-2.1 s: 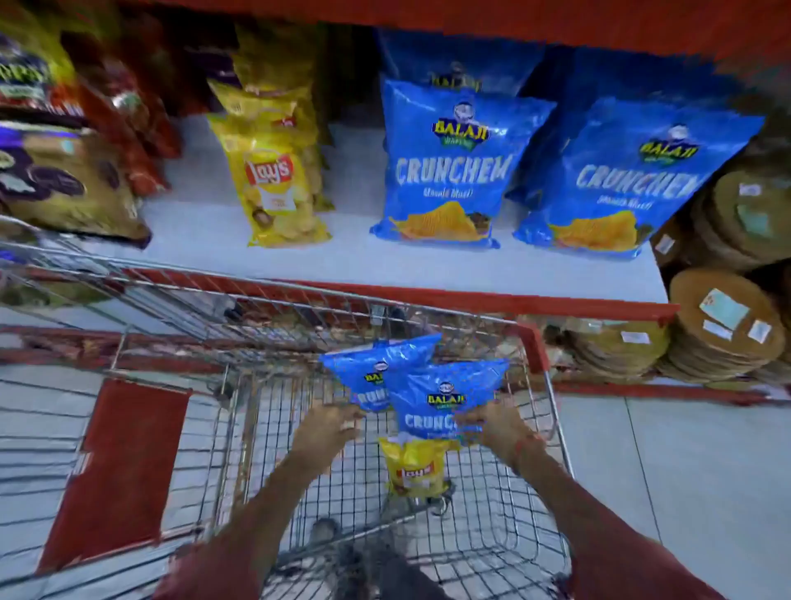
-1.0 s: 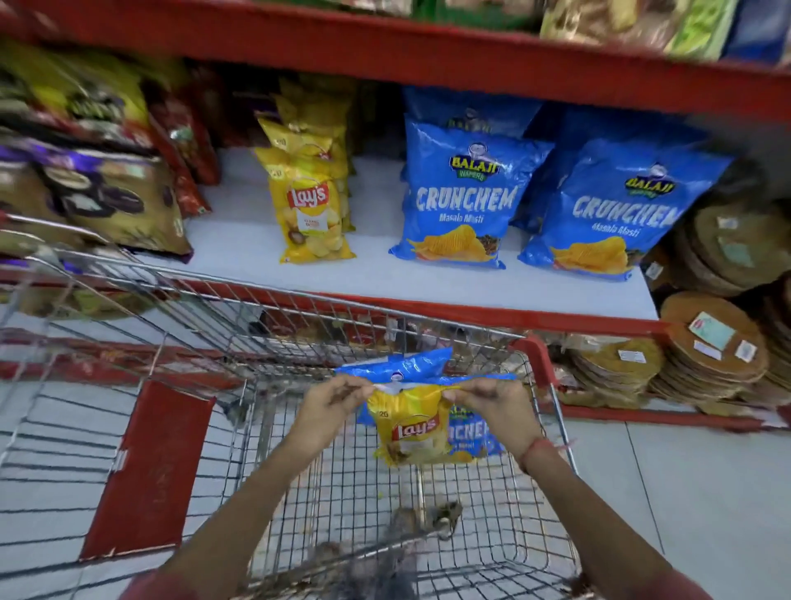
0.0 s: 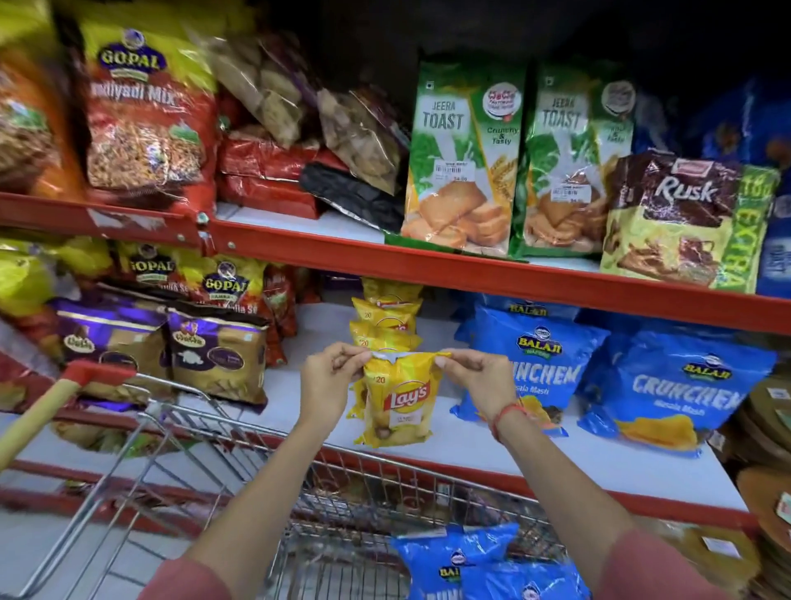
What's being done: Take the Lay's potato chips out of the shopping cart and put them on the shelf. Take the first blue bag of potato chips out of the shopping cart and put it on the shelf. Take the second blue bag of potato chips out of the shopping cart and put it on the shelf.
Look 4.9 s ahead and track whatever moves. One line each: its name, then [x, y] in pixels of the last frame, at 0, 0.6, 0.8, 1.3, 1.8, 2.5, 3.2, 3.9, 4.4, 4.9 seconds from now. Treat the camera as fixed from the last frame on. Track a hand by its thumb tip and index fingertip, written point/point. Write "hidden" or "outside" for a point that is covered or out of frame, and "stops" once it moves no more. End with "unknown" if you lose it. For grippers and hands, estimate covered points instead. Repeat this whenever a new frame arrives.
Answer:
blue Balaji Crunchem chips bag: [525, 585] [525, 585] [525, 585] [525, 585] outside [562, 577] [597, 432] [614, 429] stops
blue Balaji Crunchem chips bag: [445, 560] [445, 560] [445, 560] [445, 560] [445, 560] [445, 560] [445, 560] [445, 560] [445, 560] [456, 581]
left hand: [364, 356]/[368, 356] [376, 370]/[376, 371] [369, 388]/[361, 384] [446, 554]/[443, 544] [470, 593]/[463, 578] [489, 540]/[483, 541] [557, 377]/[536, 380] [559, 397]/[538, 387] [458, 530]/[453, 525] [396, 564]/[404, 534]
right hand: [436, 362]/[439, 355] [439, 372]/[446, 360] [450, 393]/[456, 383] [562, 563]/[564, 555] [584, 583]/[586, 587] [641, 542]/[647, 531] [668, 373]/[670, 368] [667, 392]/[672, 377] [541, 545]/[544, 536] [508, 544]/[515, 528]

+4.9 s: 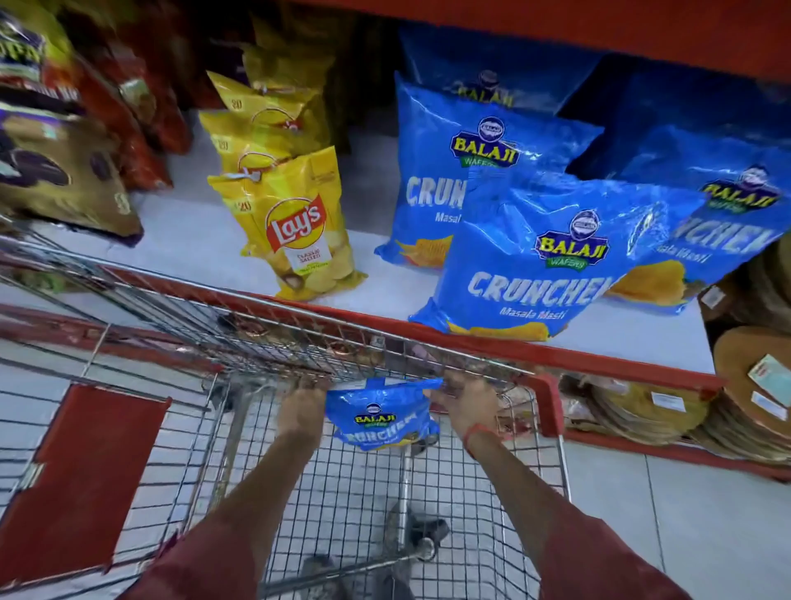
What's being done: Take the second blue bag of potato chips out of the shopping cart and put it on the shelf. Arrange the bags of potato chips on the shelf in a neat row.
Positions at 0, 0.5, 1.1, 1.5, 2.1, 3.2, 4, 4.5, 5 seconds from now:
yellow Lay's chips bag: [294, 228] [294, 228] [294, 228] [294, 228] [294, 228] [268, 232] [238, 226] stops
blue Balaji Crunchem chips bag: [550, 260] [550, 260] [550, 260] [550, 260] [550, 260] [550, 260] [550, 260] [542, 269] [466, 262]
blue Balaji Crunchem chips bag: [381, 416] [393, 432] [633, 389] outside [712, 294] [729, 296] stops
left hand: [304, 403]/[320, 376] [324, 424]/[319, 422] [633, 352]/[610, 333] outside [729, 233]/[698, 207] [160, 207]/[256, 231] [235, 270]/[278, 268] [426, 261]/[473, 260] [353, 241]/[395, 236]
right hand: [425, 391]/[441, 375] [454, 435]/[459, 426] outside outside outside [303, 225]/[253, 244] [493, 287]/[437, 303] [612, 280]/[560, 276] [541, 269]/[501, 335]

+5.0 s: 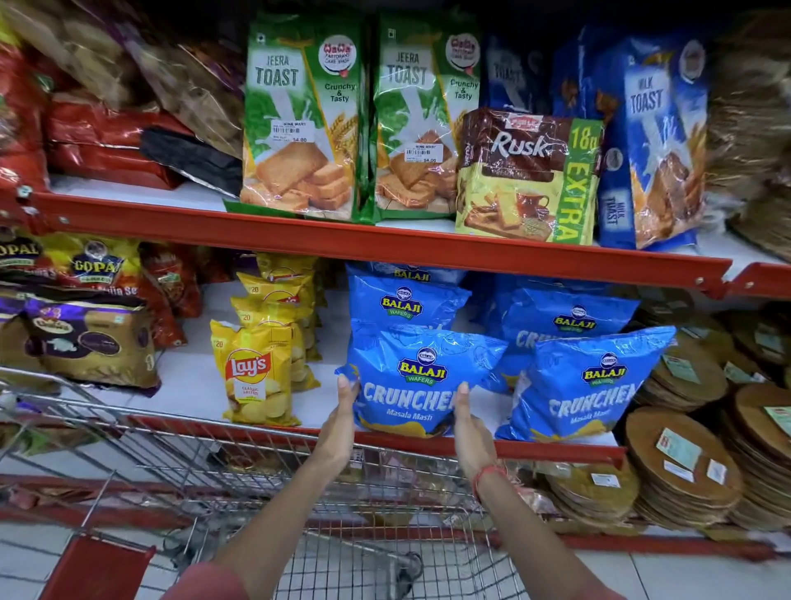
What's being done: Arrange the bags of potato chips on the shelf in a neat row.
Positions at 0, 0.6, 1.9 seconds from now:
blue Balaji Crunchem chips bag: [418, 382] [400, 376] [404, 378]
blue Balaji Crunchem chips bag: [588, 386] [588, 386] [568, 379]
left hand: [343, 376]/[369, 369] [334, 367]/[361, 376] [524, 374]/[524, 381]
right hand: [464, 382]/[448, 430] [456, 373]/[429, 420] [631, 411]/[585, 411]

